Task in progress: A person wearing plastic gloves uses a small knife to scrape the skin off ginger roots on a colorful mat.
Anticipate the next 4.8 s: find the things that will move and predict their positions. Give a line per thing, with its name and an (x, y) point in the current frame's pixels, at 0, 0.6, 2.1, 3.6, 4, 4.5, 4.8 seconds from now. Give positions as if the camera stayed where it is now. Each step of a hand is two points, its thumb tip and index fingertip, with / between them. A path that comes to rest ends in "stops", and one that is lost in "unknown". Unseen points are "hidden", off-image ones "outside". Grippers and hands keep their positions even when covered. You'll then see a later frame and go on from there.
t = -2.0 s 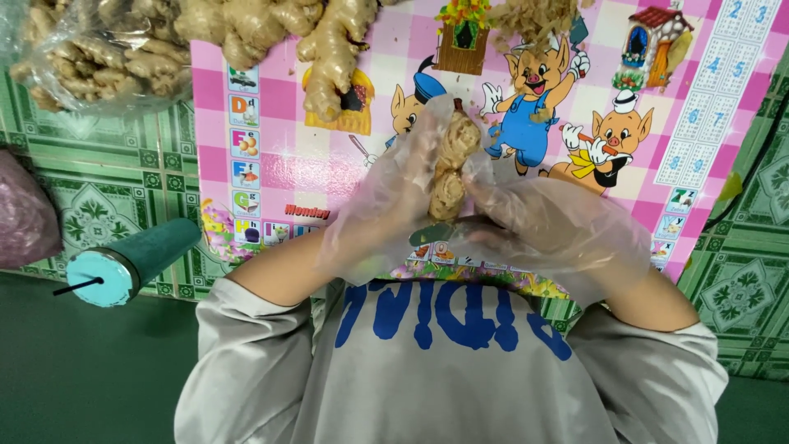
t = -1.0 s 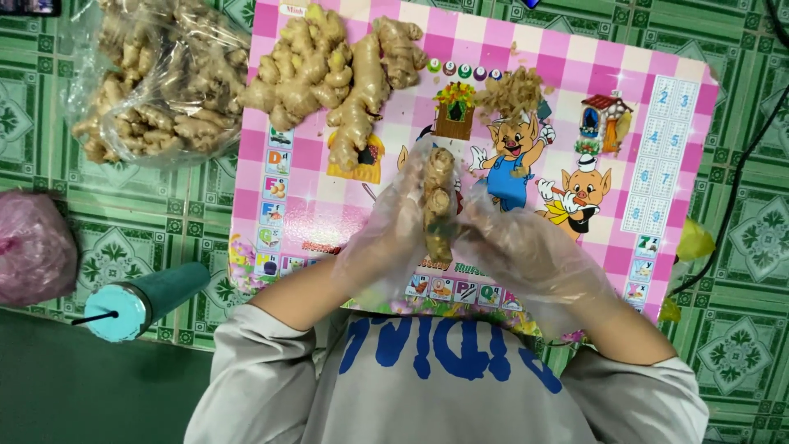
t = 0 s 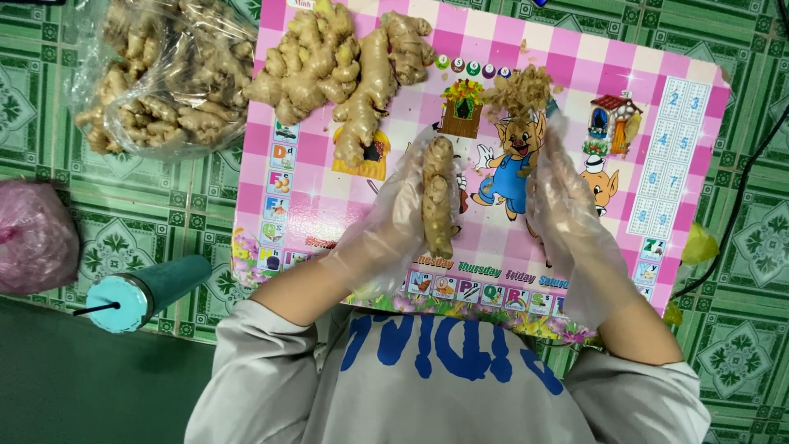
partly peeled ginger root: (438, 197) (433, 196) (423, 188) (438, 169) (428, 159) (439, 155) (440, 153)
small knife with yellow handle: (504, 213) (555, 177) (575, 198) (530, 169) (521, 172) stops
left hand: (424, 174)/(439, 130) (396, 161)/(429, 143) (429, 148)/(449, 152) (432, 113)/(460, 136) (410, 130)/(453, 124) (427, 129)/(461, 112) (434, 138)/(462, 116)
right hand: (548, 151)/(533, 140) (543, 150)/(530, 127) (577, 177)/(579, 176) (519, 171)/(496, 164) (509, 178)/(488, 163) (507, 180)/(491, 166) (505, 182)/(494, 168)

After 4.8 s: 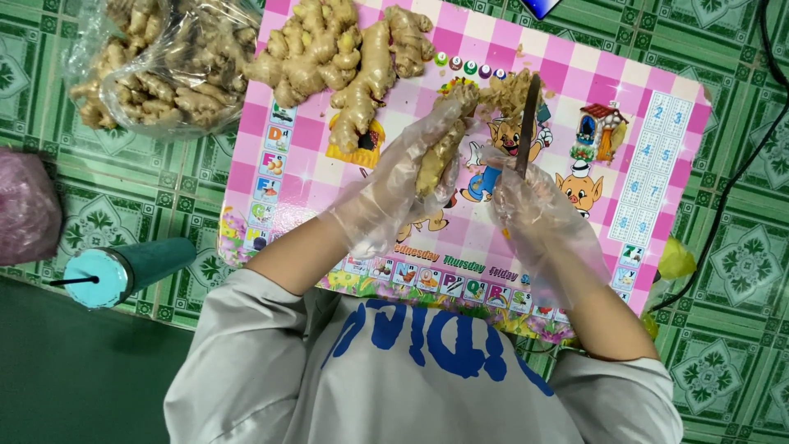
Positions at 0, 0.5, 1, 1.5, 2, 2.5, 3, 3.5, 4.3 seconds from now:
partly peeled ginger root: (445, 139) (444, 137) (436, 105) (395, 71) (411, 70) (418, 63) (431, 83) (475, 131) (492, 139)
small knife with yellow handle: (521, 166) (520, 168) (522, 168) (514, 166) (516, 167) (508, 174) (515, 180) (555, 178) hidden
left hand: (441, 122)/(467, 107) (447, 125)/(472, 128) (439, 165)/(453, 116) (370, 51)/(437, 65) (361, 67)/(436, 36) (419, 98)/(444, 71) (437, 151)/(447, 135) (479, 200)/(493, 161) (482, 208)/(503, 139)
right hand: (505, 172)/(494, 160) (529, 170)/(501, 155) (512, 176)/(502, 166) (532, 170)/(509, 156) (532, 172)/(510, 155) (514, 188)/(485, 174) (524, 180)/(492, 191) (546, 183)/(538, 145) (531, 214)/(534, 182)

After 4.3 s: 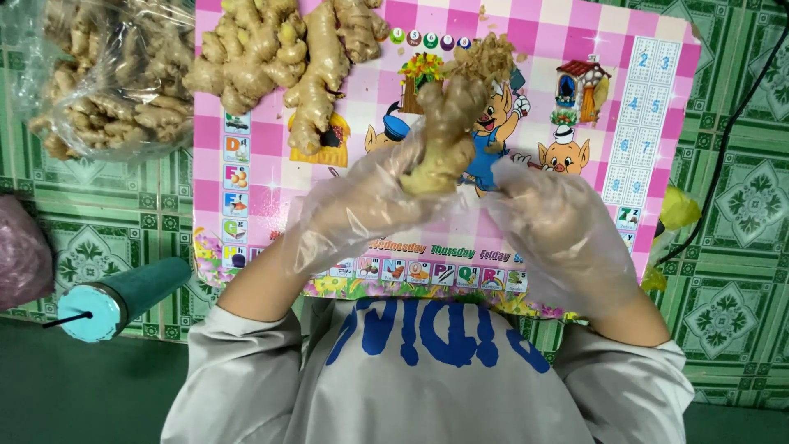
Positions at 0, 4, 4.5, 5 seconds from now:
partly peeled ginger root: (448, 130) (432, 122) (434, 123) (437, 128)
left hand: (445, 208)/(461, 126) (418, 165)/(432, 108) (424, 158)/(426, 107) (451, 183)/(437, 121)
right hand: (501, 206)/(502, 170) (520, 164)/(499, 142) (473, 205)/(489, 156) (471, 202)/(489, 167)

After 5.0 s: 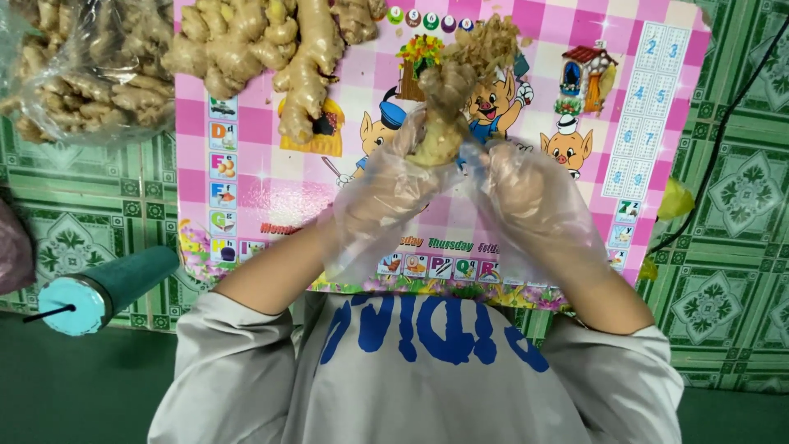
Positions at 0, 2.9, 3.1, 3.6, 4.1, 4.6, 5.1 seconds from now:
partly peeled ginger root: (444, 115) (463, 133) (467, 146) (465, 151) (469, 152) (467, 140) (453, 123)
small knife with yellow handle: hidden hidden (513, 219) (501, 223) (508, 228) (491, 213) (552, 135)
left hand: (458, 174)/(444, 107) (449, 183)/(472, 167) (476, 246)/(490, 151) (482, 235)/(487, 176) (477, 237)/(492, 168) (472, 218)/(485, 178) (467, 207)/(450, 125)
right hand: (480, 196)/(500, 159) (528, 203)/(525, 139) (498, 222)/(516, 169) (490, 227)/(492, 190) (494, 233)/(493, 196) (491, 219)/(481, 187) (570, 121)/(541, 84)

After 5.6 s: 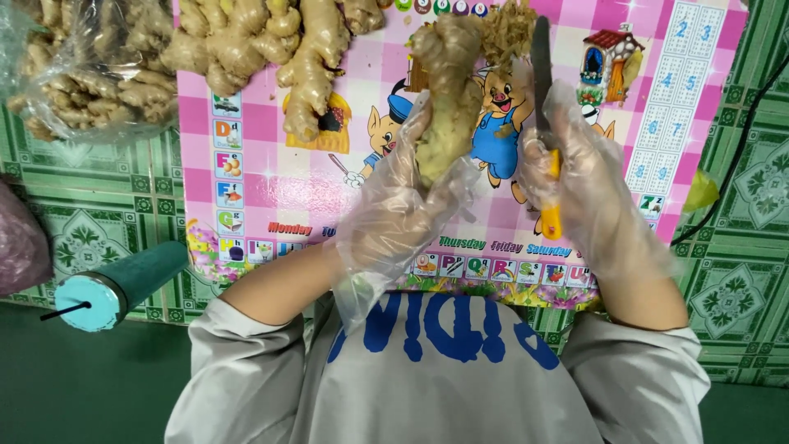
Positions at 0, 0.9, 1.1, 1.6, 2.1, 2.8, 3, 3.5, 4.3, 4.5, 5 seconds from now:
partly peeled ginger root: (448, 102) (475, 156) (477, 180) (497, 164) (477, 195) (506, 179) (506, 184) (510, 178) (529, 169) (529, 164) (519, 173)
small knife with yellow handle: (546, 132) (543, 150) (534, 170) (566, 137) (539, 188) (586, 138) (568, 150) (575, 141) (606, 115) (609, 114) (605, 125)
left hand: (456, 185)/(435, 104) (479, 175)/(433, 103) (441, 145)/(435, 131) (429, 128)/(429, 78) (452, 159)/(433, 185) (456, 160)/(481, 129) (473, 188)/(472, 182) (472, 182)/(471, 170) (436, 128)/(432, 141) (452, 139)/(473, 122) (468, 156)/(489, 155)
right hand: (557, 96)/(539, 137) (507, 186)/(501, 156) (502, 180)/(506, 158) (566, 155)/(534, 151) (515, 202)/(503, 171) (558, 152)/(552, 151) (537, 153)/(542, 144) (548, 143)/(557, 135) (567, 114)/(552, 124) (551, 129)/(571, 112) (559, 136)/(569, 125)

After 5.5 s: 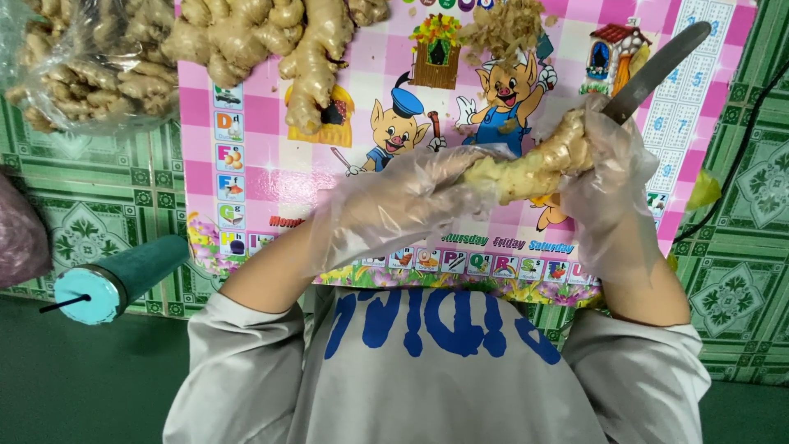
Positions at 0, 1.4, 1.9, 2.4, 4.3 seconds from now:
partly peeled ginger root: (530, 169) (507, 183) (441, 111) (457, 130) (411, 115)
small knife with yellow handle: (609, 120) (561, 117) (561, 124) (497, 216) (565, 149)
left hand: (476, 197)/(510, 167) (485, 171)/(521, 167) (426, 135)/(467, 133) (440, 199)/(457, 148) (488, 209)/(516, 182)
right hand: (557, 131)/(583, 120) (546, 138)/(506, 95) (553, 106)/(579, 35) (499, 213)/(493, 184) (560, 164)/(531, 99)

